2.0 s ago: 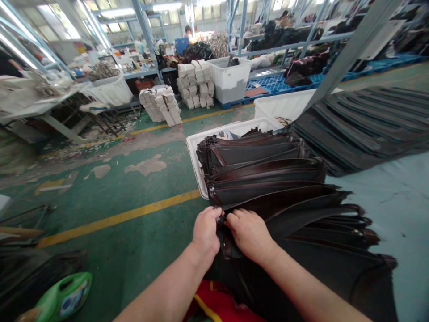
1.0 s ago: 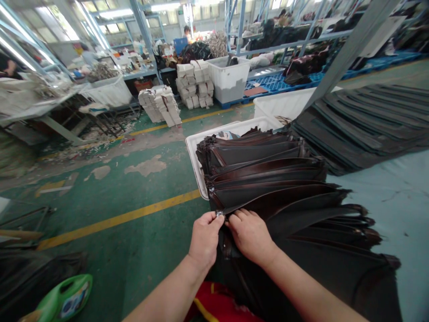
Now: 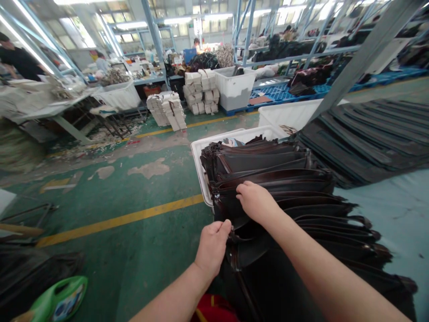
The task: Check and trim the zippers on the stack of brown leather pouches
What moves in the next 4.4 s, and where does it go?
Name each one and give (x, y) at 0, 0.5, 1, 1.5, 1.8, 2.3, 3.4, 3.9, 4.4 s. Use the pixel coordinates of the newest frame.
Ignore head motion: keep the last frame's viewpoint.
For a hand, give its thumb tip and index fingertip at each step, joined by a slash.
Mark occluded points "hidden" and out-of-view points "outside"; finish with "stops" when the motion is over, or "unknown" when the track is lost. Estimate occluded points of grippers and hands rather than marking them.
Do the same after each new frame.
dark brown leather pouch: (278, 198) (281, 204) (283, 205) (286, 213) (286, 213) (286, 212) (284, 208) stops
left hand: (228, 223)/(230, 235) (220, 215)/(219, 212) (226, 203)/(228, 205) (224, 208)/(227, 214) (222, 201)/(227, 213) (227, 209)/(230, 212) (232, 220)/(232, 214) (231, 217)/(233, 218) (236, 233)/(241, 232)
right hand: (239, 200)/(240, 202) (239, 205)/(237, 198) (232, 209)/(235, 202) (231, 220)/(234, 226) stops

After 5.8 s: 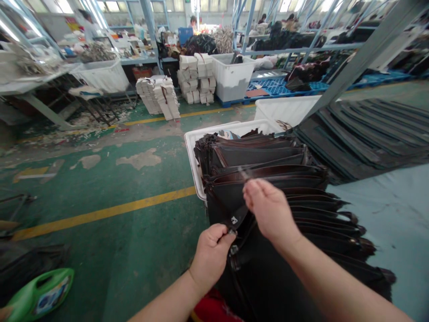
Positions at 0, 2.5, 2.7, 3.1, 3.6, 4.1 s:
metal thread snips: (246, 177) outside outside hidden hidden hidden
dark brown leather pouch: (258, 190) (268, 191) (265, 187) (278, 192) stops
right hand: (247, 181)/(247, 195) (250, 228)/(250, 231) (246, 212)/(242, 212) (233, 192)/(229, 180) (231, 194)/(230, 188) (233, 186)/(229, 179)

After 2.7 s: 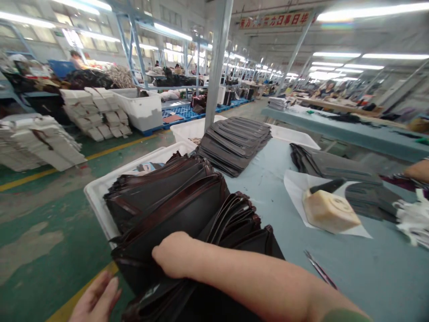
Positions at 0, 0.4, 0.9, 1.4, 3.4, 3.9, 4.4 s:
metal thread snips: (320, 270) hidden hidden hidden hidden (299, 269) outside
dark brown leather pouch: (181, 224) (190, 224) (184, 229) (177, 230) (186, 228) (181, 231) (177, 235)
right hand: (167, 268)/(165, 269) (148, 252)/(142, 238) (139, 262)/(141, 250) (135, 253)/(130, 245) unknown

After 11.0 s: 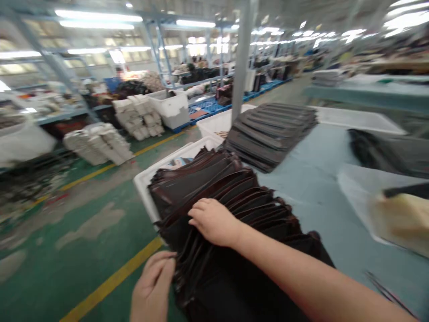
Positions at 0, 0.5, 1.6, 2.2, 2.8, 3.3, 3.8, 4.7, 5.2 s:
dark brown leather pouch: (208, 199) (211, 204) (209, 210) (210, 210) (208, 212) (208, 209) (208, 209) hidden hidden
dark brown leather pouch: hidden hidden (179, 214) (179, 214) (179, 214) (188, 209) (190, 209) (189, 210) (189, 205)
right hand: (190, 226)/(190, 223) (182, 234)/(180, 231) (169, 259)/(178, 261) (172, 261)/(179, 264) (163, 260)/(169, 257) (172, 232)/(170, 229) (169, 234)/(167, 229) (160, 248)/(169, 242) (161, 245)/(166, 250)

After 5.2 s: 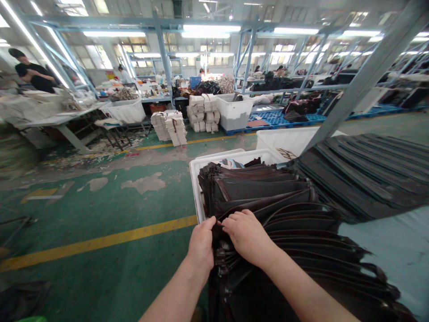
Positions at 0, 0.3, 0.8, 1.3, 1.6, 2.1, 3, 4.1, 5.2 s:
dark brown leather pouch: (256, 189) (256, 189) (256, 189) (256, 189) (256, 189) (256, 189) (256, 189) (263, 192) (263, 196)
left hand: (218, 216)/(220, 222) (218, 212)/(220, 221) (215, 214)/(222, 223) (222, 225)/(223, 226) (223, 230)/(226, 239) (226, 231)/(229, 232) (224, 228)/(223, 234) (218, 216)/(213, 226) (233, 218)/(228, 218)
right hand: (226, 227)/(226, 233) (227, 228)/(226, 234) (227, 228)/(229, 235) (226, 225)/(227, 232) (223, 225)/(222, 229) (223, 232)/(221, 237) (235, 217)/(230, 222) (237, 204)/(236, 205) (232, 211)/(235, 213)

